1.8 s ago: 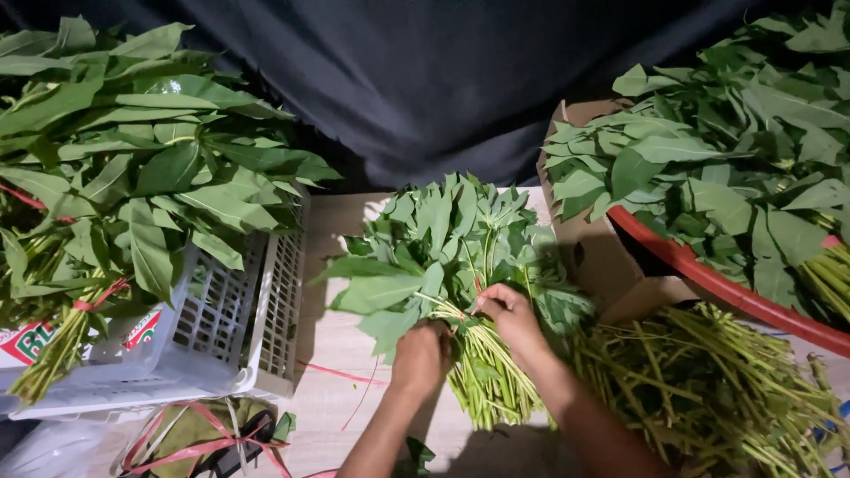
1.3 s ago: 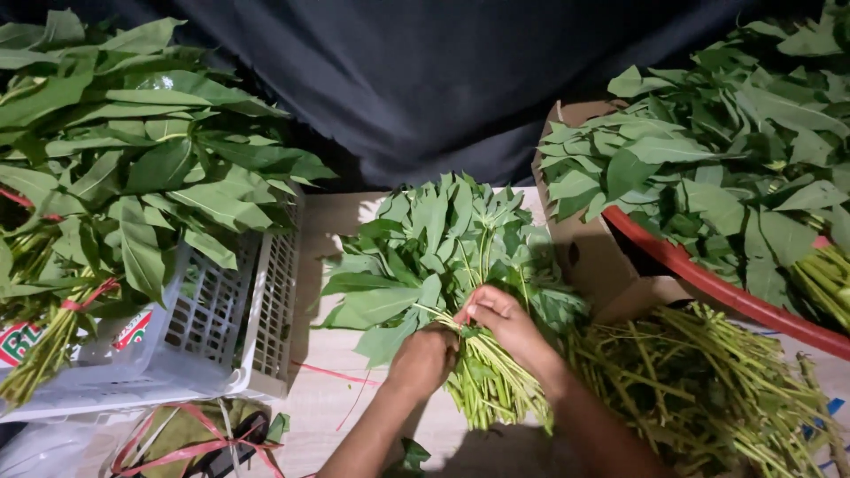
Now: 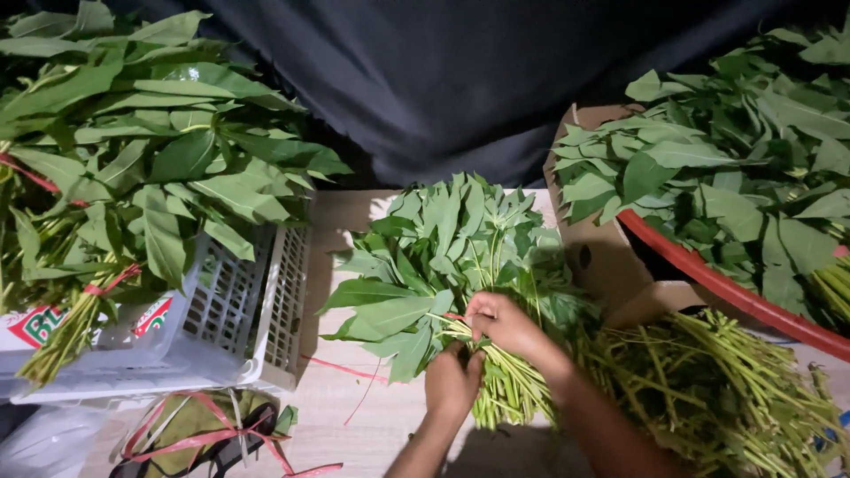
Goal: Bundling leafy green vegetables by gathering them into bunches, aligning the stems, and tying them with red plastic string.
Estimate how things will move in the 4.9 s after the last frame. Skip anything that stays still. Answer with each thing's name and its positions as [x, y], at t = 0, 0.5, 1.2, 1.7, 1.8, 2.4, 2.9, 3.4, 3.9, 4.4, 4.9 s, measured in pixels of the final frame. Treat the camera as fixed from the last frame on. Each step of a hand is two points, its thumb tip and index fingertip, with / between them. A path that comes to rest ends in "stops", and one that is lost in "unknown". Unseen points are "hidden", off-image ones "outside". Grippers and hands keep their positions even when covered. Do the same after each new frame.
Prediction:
large bunch of cassava leaves: [425, 321] [426, 322] [399, 320] [402, 318] [403, 318] [400, 318] [405, 319] [407, 317] [399, 316] stops
left hand: [480, 353]/[474, 347] [475, 353]/[474, 372] [455, 330]/[457, 327] [466, 331]/[466, 330] [465, 328]/[461, 332] [467, 340]/[457, 333] [464, 338]/[468, 335] [460, 335]/[464, 334] [457, 331]/[458, 331] stops
right hand: [473, 316]/[468, 323] [479, 304]/[475, 309] [463, 321]/[460, 322] [467, 323]/[463, 333] [460, 327]/[460, 332] [470, 327]/[465, 331] [470, 323]/[467, 322] [477, 333]/[470, 333] [465, 327]/[457, 319] stops

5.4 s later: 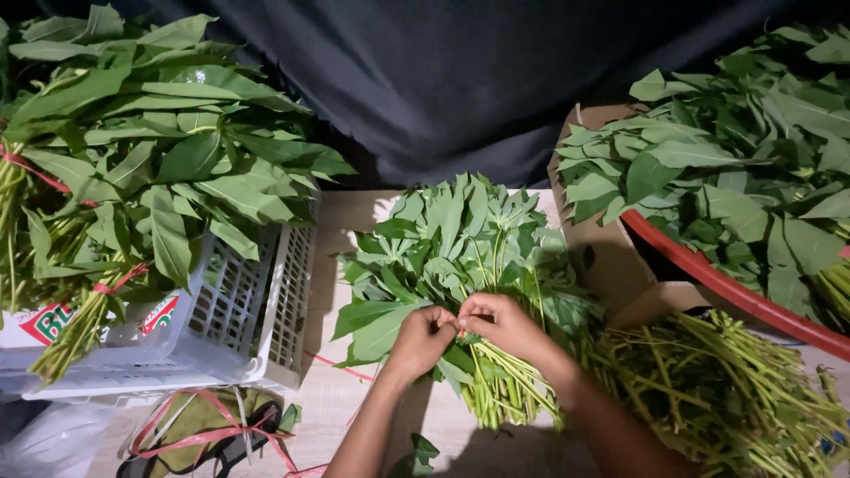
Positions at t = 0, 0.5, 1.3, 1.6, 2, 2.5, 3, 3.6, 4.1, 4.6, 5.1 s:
large bunch of cassava leaves: [401, 316] [402, 317] [401, 316] [400, 315] [402, 315] [411, 312] [421, 309] [428, 310] [424, 335] [404, 315] [286, 208]
short red plastic tie: [460, 325] [465, 327] [461, 330] [459, 329] [458, 327] [464, 324] [471, 322] [472, 331] [460, 349] [437, 377] hidden
left hand: [456, 329]/[460, 330] [462, 335]/[467, 332] [458, 333]/[463, 334] [453, 331]/[462, 331] [457, 329]/[464, 329] [453, 338]/[458, 337] [465, 331]/[467, 335] [456, 343]/[457, 347] [449, 355]/[453, 356] [461, 363]/[440, 380] [318, 300]/[312, 273]
right hand: [464, 324]/[459, 322] [470, 319]/[468, 317] [474, 339]/[471, 337] [467, 336]/[463, 330] [462, 329]/[460, 324] [476, 314]/[470, 315] [476, 308]/[473, 315] [485, 312]/[480, 317] [472, 334]/[468, 338] [467, 330]/[462, 325] [422, 202]/[389, 198]

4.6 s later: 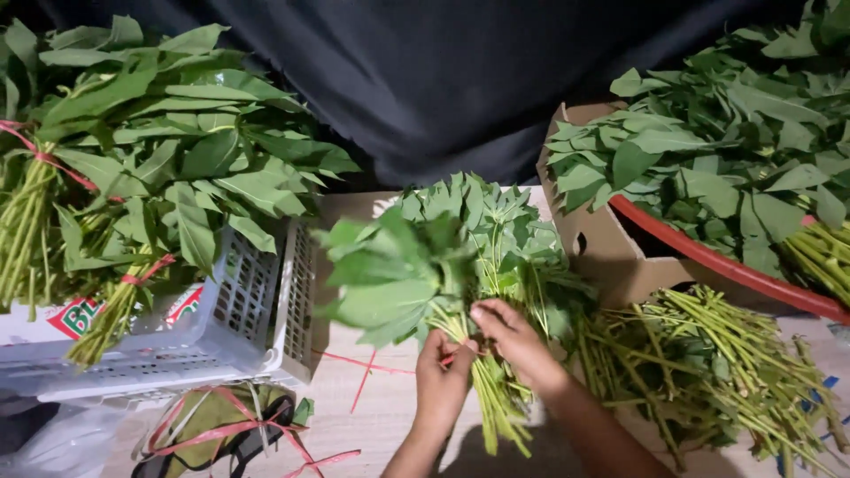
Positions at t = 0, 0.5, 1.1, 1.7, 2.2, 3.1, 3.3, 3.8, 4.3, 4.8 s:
large bunch of cassava leaves: [418, 295] [347, 183] outside outside outside [4, 112] [10, 111] [9, 101] [15, 128] [15, 128]
short red plastic tie: [449, 357] hidden hidden hidden hidden hidden hidden hidden [12, 155] [12, 155]
pile of loose leafy stalks: [511, 259] [511, 259] [511, 259] [511, 259] [511, 259] [511, 259] [511, 259] [511, 259] [511, 259] [478, 269]
left hand: [471, 343]/[453, 359] [346, 275]/[338, 251] outside [62, 156]/[60, 155] [53, 169]/[36, 130] [75, 176]/[80, 151] [77, 177]/[79, 152] [74, 172]/[70, 144] [134, 218]/[88, 162] [400, 348]/[384, 340]
right hand: [475, 312]/[469, 309] [432, 188]/[401, 186] [112, 39]/[140, 3] [27, 83]/[66, 43] [68, 105]/[132, 100] [69, 110]/[134, 104] [77, 111]/[138, 101] [95, 123]/[159, 103] [302, 181]/[297, 165] [436, 343]/[459, 271]

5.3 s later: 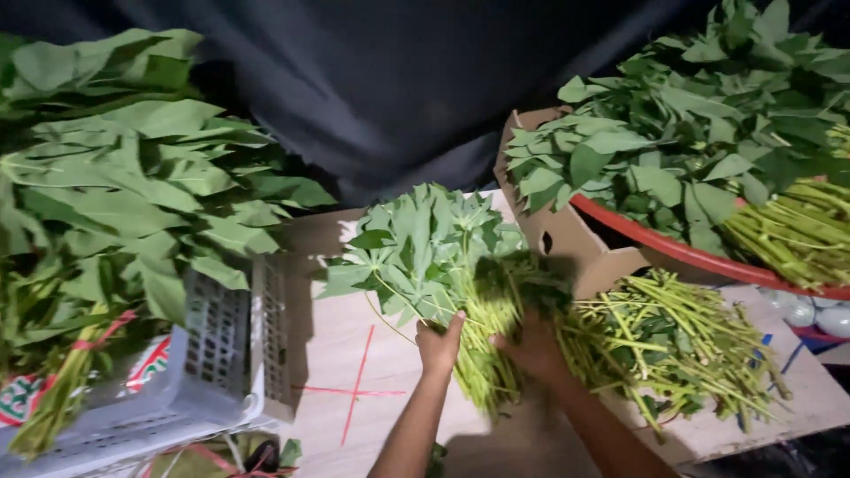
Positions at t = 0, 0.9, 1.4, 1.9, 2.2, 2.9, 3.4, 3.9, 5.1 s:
pile of loose leafy stalks: [458, 272] [488, 267] [488, 264] [497, 272] stops
strip of red plastic string: [348, 392] [348, 392] [351, 390] [419, 375] [435, 360] [484, 393] stops
thick green cassava stalk: hidden hidden hidden hidden hidden hidden [553, 336] [530, 299] [511, 287]
left hand: [461, 312]/[430, 321] [514, 319]/[469, 301] [374, 380]/[368, 371] [426, 378]/[430, 381] [395, 375]/[402, 379] [474, 356]/[473, 343] [536, 372]/[525, 353] [544, 328]/[538, 328] [496, 298]/[480, 276]
right hand: [491, 338]/[527, 304] [522, 336]/[539, 308] [497, 322]/[511, 285] [440, 375]/[438, 385] [474, 355]/[461, 356] [544, 337]/[546, 340] [555, 328]/[556, 321] [549, 326]/[551, 323] [518, 310]/[519, 307]

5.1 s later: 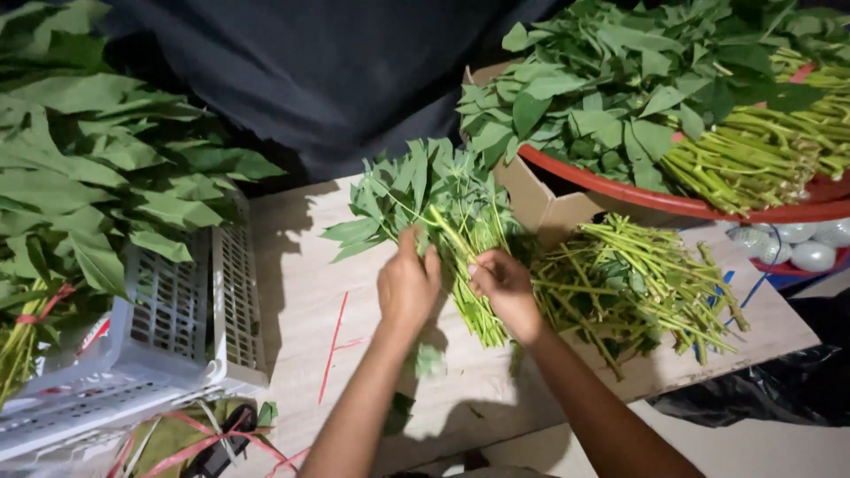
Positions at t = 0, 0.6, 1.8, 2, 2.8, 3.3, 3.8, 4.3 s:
thick green cassava stalk: [458, 243] [441, 248] [502, 229] [583, 226] hidden hidden hidden hidden
small bunch of leaf sprigs: [425, 348] [366, 326] [443, 313] [436, 290] [400, 301] [392, 326] [385, 345] [372, 336]
thick green cassava stalk: hidden hidden hidden hidden hidden [456, 291] [408, 251] [437, 242]
left hand: [438, 254]/[424, 234] [421, 240]/[413, 249] [444, 222]/[450, 223] [424, 209]/[439, 216] [375, 201]/[377, 234] [377, 228]/[380, 256] [402, 255]/[402, 265] [451, 283]/[451, 275]
right hand: [470, 266]/[472, 263] [457, 269]/[457, 266] [528, 257]/[524, 243] [608, 246]/[600, 233] [542, 262]/[563, 270] [455, 324]/[468, 330] [451, 292]/[453, 290] [456, 272]/[457, 263]

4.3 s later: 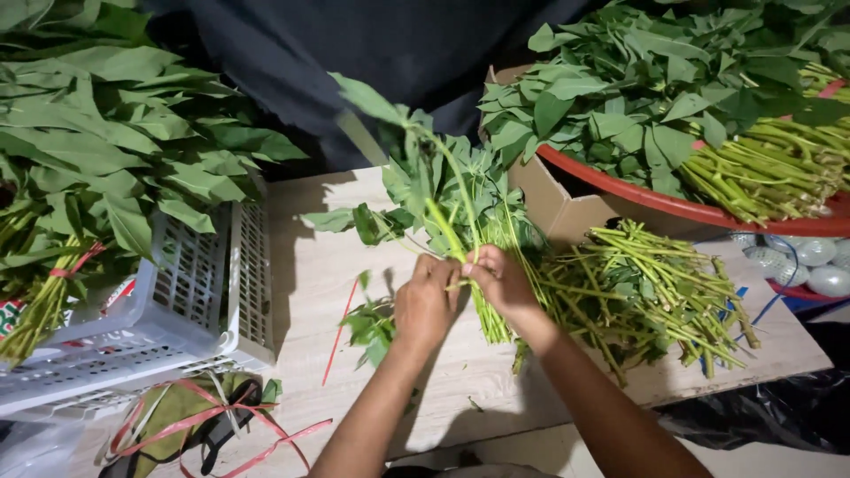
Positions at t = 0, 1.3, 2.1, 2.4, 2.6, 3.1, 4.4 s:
small bunch of leaf sprigs: [379, 323] [338, 316] [347, 309] [368, 260] [358, 243] [387, 256] [388, 282]
thick green cassava stalk: [449, 236] [469, 234] [490, 230] [505, 227] [516, 233] [623, 276] hidden
left hand: [460, 276]/[460, 270] [451, 274]/[460, 250] [466, 260]/[466, 242] [360, 141]/[369, 141] [276, 116]/[304, 127] [309, 130]/[344, 140] [332, 156]/[355, 166]
right hand: [466, 267]/[467, 259] [464, 271]/[460, 253] [489, 237]/[487, 221] [505, 252]/[515, 240] [519, 271]/[527, 243] [659, 287]/[651, 272] [524, 323]/[538, 326]

